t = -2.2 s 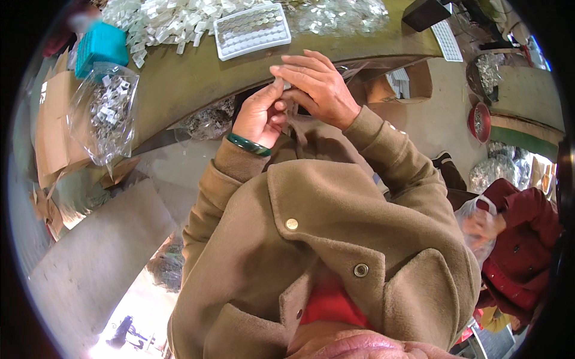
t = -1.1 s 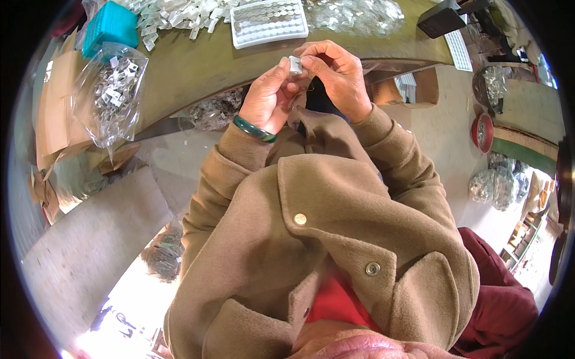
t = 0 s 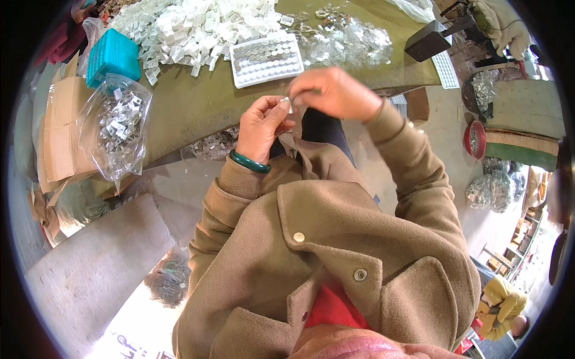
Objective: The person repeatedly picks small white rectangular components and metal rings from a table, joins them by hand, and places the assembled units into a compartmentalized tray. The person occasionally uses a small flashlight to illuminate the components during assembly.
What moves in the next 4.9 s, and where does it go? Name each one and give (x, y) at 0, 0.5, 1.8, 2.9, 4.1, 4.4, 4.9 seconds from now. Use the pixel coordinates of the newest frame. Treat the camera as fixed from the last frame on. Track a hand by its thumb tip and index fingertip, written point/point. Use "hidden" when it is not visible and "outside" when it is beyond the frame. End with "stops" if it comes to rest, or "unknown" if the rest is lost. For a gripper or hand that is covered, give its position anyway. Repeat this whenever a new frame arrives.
small white plastic casing: (287, 104) (278, 101) (236, 110) (239, 107) hidden hidden hidden
small white plastic casing: hidden hidden hidden hidden (212, 75) (237, 102) (243, 86)
metal keyring with chain and light insert: hidden (300, 20) (265, 83) (261, 81) (274, 105) (275, 121) (270, 122)
left hand: (282, 102)/(285, 104) (274, 94)/(287, 93) (260, 97)/(258, 82) (258, 95)/(256, 92) (204, 81)/(205, 78) (229, 97)/(235, 95) (244, 98)/(242, 86)
right hand: (301, 98)/(296, 95) (303, 20)/(304, 15) (272, 84)/(270, 80) (264, 85)/(262, 81) (262, 80)/(263, 80) (257, 101)/(256, 98) (263, 93)/(260, 94)

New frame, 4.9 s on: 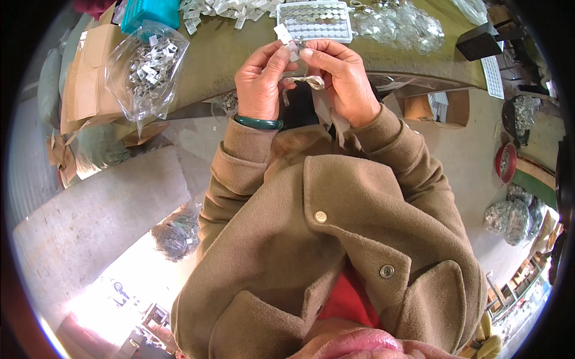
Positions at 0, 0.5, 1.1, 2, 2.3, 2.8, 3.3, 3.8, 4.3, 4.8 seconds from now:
small white plastic casing: hidden hidden hidden (276, 79) (273, 80) (271, 85) (276, 81) (298, 78) (299, 68) (301, 72)
small white plastic casing: (287, 41) (292, 37) (291, 34) (271, 42) (269, 43) (276, 50) (285, 43) (307, 47) (313, 33) (318, 33)
metal keyring with chain and light insert: (310, 82) (304, 80) (305, 79) (290, 74) (288, 73) (306, 73) (309, 65) (332, 62) stops
left hand: (286, 54)/(285, 43) (290, 53)/(286, 39) (287, 50)/(284, 36) (269, 46)/(275, 42) (268, 48)/(272, 44) (272, 52)/(281, 47) (276, 46)/(287, 46) (307, 55)/(313, 49) (306, 40)/(314, 40) (312, 44)/(315, 41)
right hand: (307, 51)/(303, 51) (305, 54)/(302, 53) (303, 51)/(300, 43) (296, 67)/(301, 49) (305, 56)/(307, 51) (309, 49)/(310, 48) (321, 52)/(319, 47) (345, 19)/(344, 14) (339, 28)/(337, 20) (325, 41)/(326, 32)

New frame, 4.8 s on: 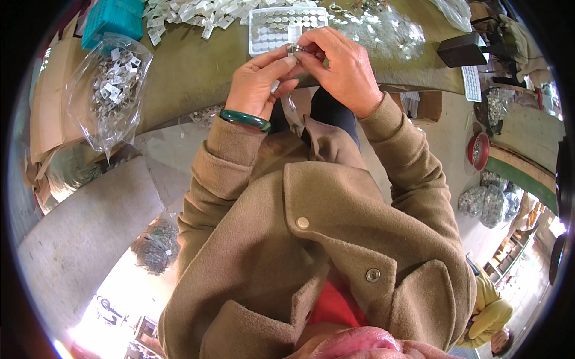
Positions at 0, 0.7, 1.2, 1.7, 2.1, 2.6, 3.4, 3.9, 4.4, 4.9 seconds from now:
small white plastic casing: (274, 86) (273, 87) (275, 90) (277, 95) (278, 99) (277, 107) (275, 107) (290, 112) (293, 116) (290, 113)
small white plastic casing: (294, 43) (282, 50) (288, 47) (289, 62) (289, 53) (295, 64) (293, 74) (307, 84) (309, 85) (311, 79)
metal keyring with chain and light insert: (306, 71) (306, 75) (307, 75) (306, 83) (306, 89) (313, 93) (325, 95) (332, 96) (313, 116) (305, 118)
left hand: (288, 56)/(290, 50) (277, 52)/(288, 56) (287, 58)/(291, 56) (290, 67)/(289, 55) (284, 66)/(290, 61) (279, 69)/(293, 66) (275, 65)/(290, 76) (303, 85)/(315, 82) (306, 85)/(318, 89) (298, 75)/(311, 79)
right hand: (302, 54)/(304, 44) (310, 30)/(306, 23) (308, 47)/(305, 36) (304, 60)/(298, 55) (298, 45)/(299, 50) (297, 60)/(280, 64) (298, 82)/(288, 65) (348, 70)/(358, 46) (344, 82)/(348, 66) (340, 74)/(332, 69)

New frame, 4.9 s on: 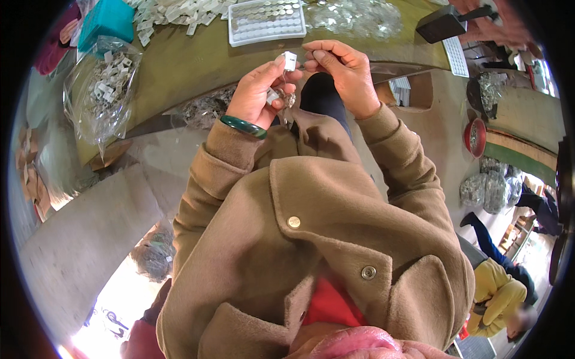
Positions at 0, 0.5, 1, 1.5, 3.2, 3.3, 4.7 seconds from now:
small white plastic casing: (272, 95) (266, 96) (260, 95) (262, 91) (247, 88) (247, 88) hidden
small white plastic casing: (289, 61) (283, 60) (277, 61) (271, 64) (257, 71) (257, 71) hidden
metal keyring with chain and light insert: (287, 100) (282, 102) (272, 102) (277, 103) hidden hidden hidden
left hand: (276, 58)/(290, 62) (269, 56)/(285, 63) (264, 57)/(279, 63) (261, 50)/(282, 58) (257, 46)/(270, 52) (254, 47)/(267, 53) (262, 58)/(260, 57)
right hand: (317, 54)/(309, 50) (296, 59)/(296, 55) (292, 60)/(291, 56) (324, 6)/(321, 4) (272, 37)/(259, 35) (272, 38)/(257, 36) (268, 53)/(271, 51)

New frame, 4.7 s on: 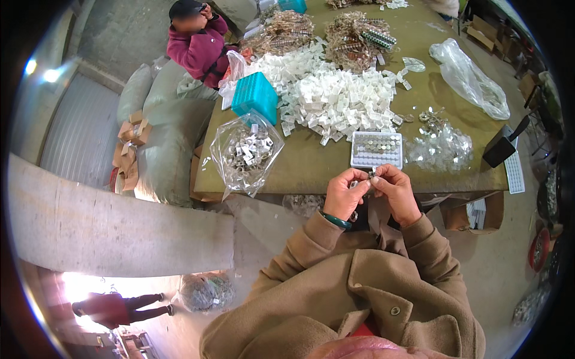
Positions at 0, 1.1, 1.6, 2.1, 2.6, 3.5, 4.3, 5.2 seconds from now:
small white plastic casing: hidden hidden hidden hidden (328, 140) (353, 162) (357, 159) (343, 169)
metal keyring with chain and light insert: (372, 178) (374, 174) (380, 179) (377, 174) (362, 182) (362, 201) (365, 196) (362, 194)
left hand: (370, 181)/(368, 180) (365, 181)/(367, 177) (293, 138)/(296, 138) (313, 118)/(308, 115) (320, 135)/(318, 136) (349, 175)/(351, 161) (352, 174)/(353, 160) (335, 172)/(346, 165)
right hand: (374, 178)/(377, 177) (377, 173)/(378, 170) (381, 174)/(384, 172) (376, 176)/(378, 174) (361, 181)/(364, 181) (363, 178)/(363, 178) (362, 175)/(361, 174) (359, 180)/(362, 175)

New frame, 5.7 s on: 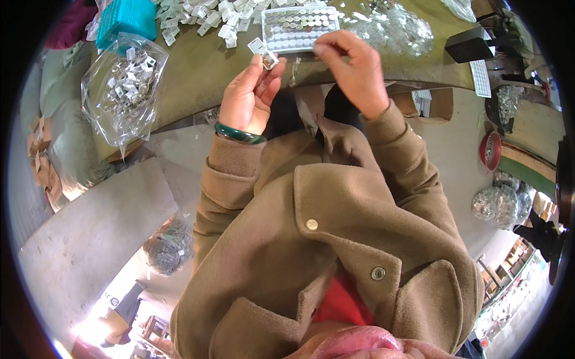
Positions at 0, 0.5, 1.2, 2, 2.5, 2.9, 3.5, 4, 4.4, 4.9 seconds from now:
small white plastic casing: (263, 54) (280, 61) (284, 44) (279, 50) (279, 46) (288, 60) (294, 53) (307, 65) (298, 69) (307, 75)
metal keyring with chain and light insert: (295, 70) (307, 79) (303, 68) (296, 72) (299, 66) (306, 75) (316, 86) (314, 96) hidden hidden
left hand: (259, 61)/(269, 56) (283, 69)/(290, 62) (279, 58)/(286, 48) (271, 54)/(281, 52) (275, 55)/(282, 51) (285, 60)/(290, 55) (285, 66)/(294, 59) (289, 71)/(303, 66) (279, 63)/(294, 63) (292, 67)/(306, 72)
right hand: (319, 48)/(321, 42) (311, 30)/(309, 24) (301, 38)/(302, 32) (298, 25)/(296, 16) (298, 37)/(292, 31) (301, 54)/(294, 48) (298, 52)/(305, 59) (310, 57)/(291, 58) (304, 79)/(287, 58) (311, 85)/(298, 64)

